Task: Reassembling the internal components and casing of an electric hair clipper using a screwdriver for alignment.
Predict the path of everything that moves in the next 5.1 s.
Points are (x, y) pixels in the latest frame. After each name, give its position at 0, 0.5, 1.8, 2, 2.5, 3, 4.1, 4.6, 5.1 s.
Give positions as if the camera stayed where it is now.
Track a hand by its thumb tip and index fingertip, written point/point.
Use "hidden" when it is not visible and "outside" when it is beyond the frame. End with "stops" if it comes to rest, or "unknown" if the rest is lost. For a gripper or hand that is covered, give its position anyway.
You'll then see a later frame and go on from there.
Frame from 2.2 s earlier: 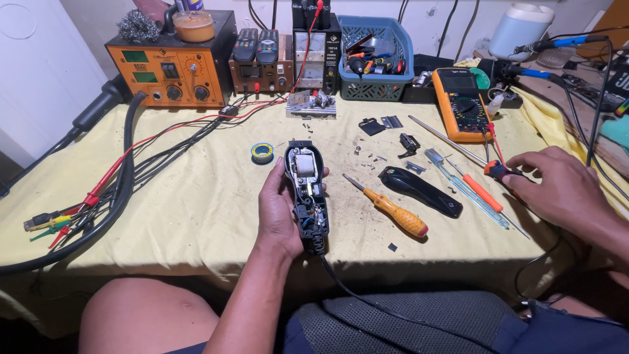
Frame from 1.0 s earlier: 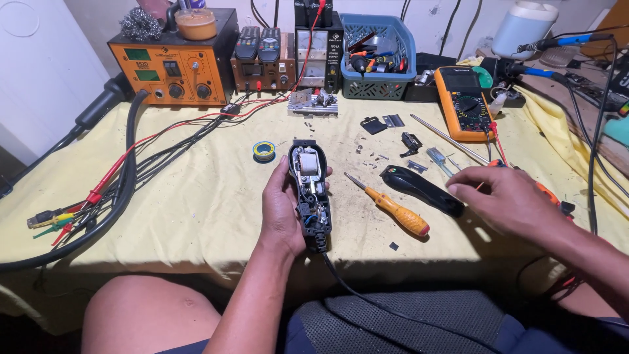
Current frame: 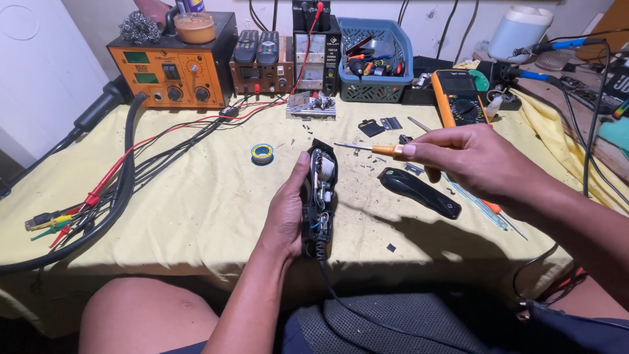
opened black hair clipper: (319, 199) (325, 201) (334, 205) (335, 207) (334, 207) (334, 205) (329, 203) stops
yellow-handled screwdriver: (395, 150) (388, 157) (409, 160) (411, 160) (401, 157) (411, 141) (370, 163) (369, 162) (364, 163)
left hand: (307, 153)/(324, 172) (319, 156)/(334, 175) (336, 163)/(351, 183) (338, 165)/(352, 184) (337, 165)/(352, 184) (331, 162)/(346, 182) (313, 167)/(340, 173) stops
right hand: (404, 150)/(398, 166) (395, 154)/(399, 177) (403, 146)/(411, 182) (404, 146)/(424, 183) (405, 152)/(412, 182) (410, 158)/(400, 137) (350, 188)/(344, 176) (345, 184)/(342, 175) (344, 187)/(339, 175)

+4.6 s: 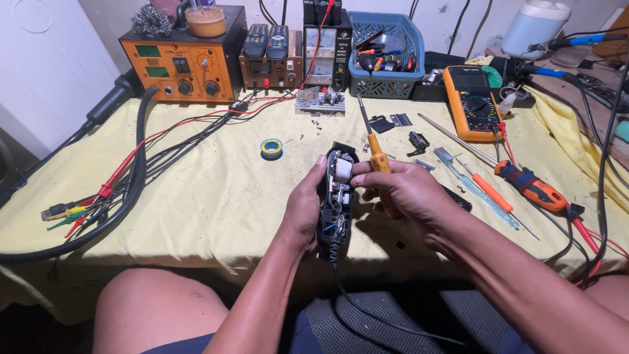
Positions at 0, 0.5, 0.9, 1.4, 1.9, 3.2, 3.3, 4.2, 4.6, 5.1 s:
opened black hair clipper: (337, 200) (335, 199) (334, 199) (333, 200) (335, 201) (353, 211) stops
yellow-handled screwdriver: (378, 159) (374, 161) (384, 155) (387, 154) (394, 150) (418, 130) (415, 129) (394, 133) stops
left hand: (322, 165)/(352, 170) (321, 163)/(351, 168) (325, 156)/(355, 163) (330, 153)/(362, 159) (335, 164)/(343, 168) (361, 181)/(359, 181) (361, 180)/(360, 183) (361, 182)/(359, 189) stops
right hand: (355, 182)/(352, 173) (353, 184)/(348, 173) (362, 180)/(349, 165) (364, 178)/(350, 164) (369, 170)/(358, 157) (423, 128)/(429, 117) (419, 120)/(429, 112) (399, 121)/(407, 113) stops

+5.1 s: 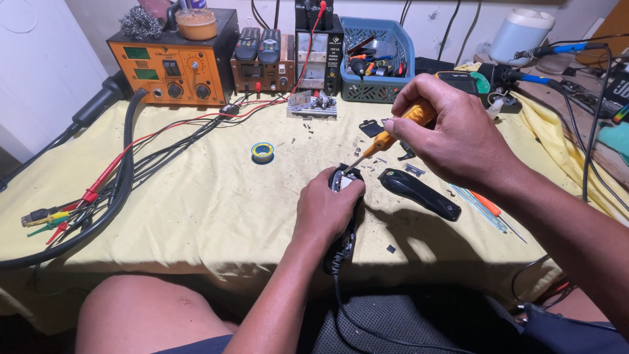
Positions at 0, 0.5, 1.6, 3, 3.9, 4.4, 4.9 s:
opened black hair clipper: (348, 216) (350, 218) (351, 219) (326, 202) (309, 202) stops
yellow-handled screwdriver: (387, 138) (392, 143) (394, 143) (438, 154) (455, 178) (471, 179) (473, 186)
left hand: (356, 184)/(351, 192) (358, 185)/(350, 190) (360, 186)/(351, 191) (305, 161)/(336, 166) (280, 161)/(314, 164) stops
right hand: (392, 123)/(398, 119) (401, 117)/(408, 124) (397, 129)/(406, 135) (449, 157)/(438, 159) (459, 182)/(461, 174) (472, 183)/(477, 172) (469, 196)/(475, 179)

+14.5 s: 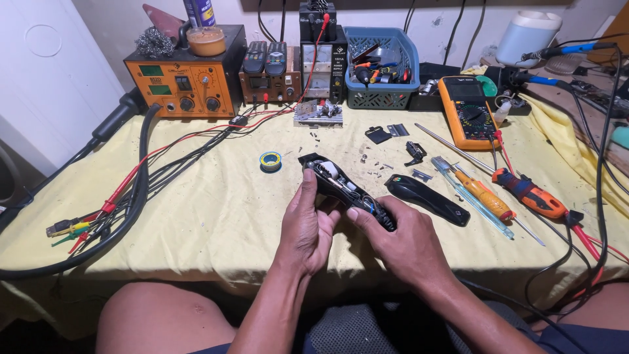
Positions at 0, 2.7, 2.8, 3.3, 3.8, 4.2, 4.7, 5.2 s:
opened black hair clipper: (343, 188) (318, 200) stops
yellow-handled screwdriver: (483, 194) (483, 194) (483, 194) (483, 194) (483, 194) (479, 188) (480, 185) (505, 174)
black two-pin power plug: hidden (507, 314) (484, 306) (467, 330) stops
left hand: (310, 168)/(326, 166) (289, 165)/(324, 168) (290, 165)/(325, 167) (295, 164)/(332, 168) (299, 164)/(335, 171) (298, 167)/(335, 170) (299, 166)/(336, 171) (296, 171)/(338, 170)
right hand: (353, 209)/(365, 214) (557, 338)/(540, 344) (533, 331)/(520, 342) (497, 329)/(497, 334) (512, 218)/(511, 231) (478, 197)/(486, 189) (494, 184)/(488, 195) (525, 171)/(505, 181)

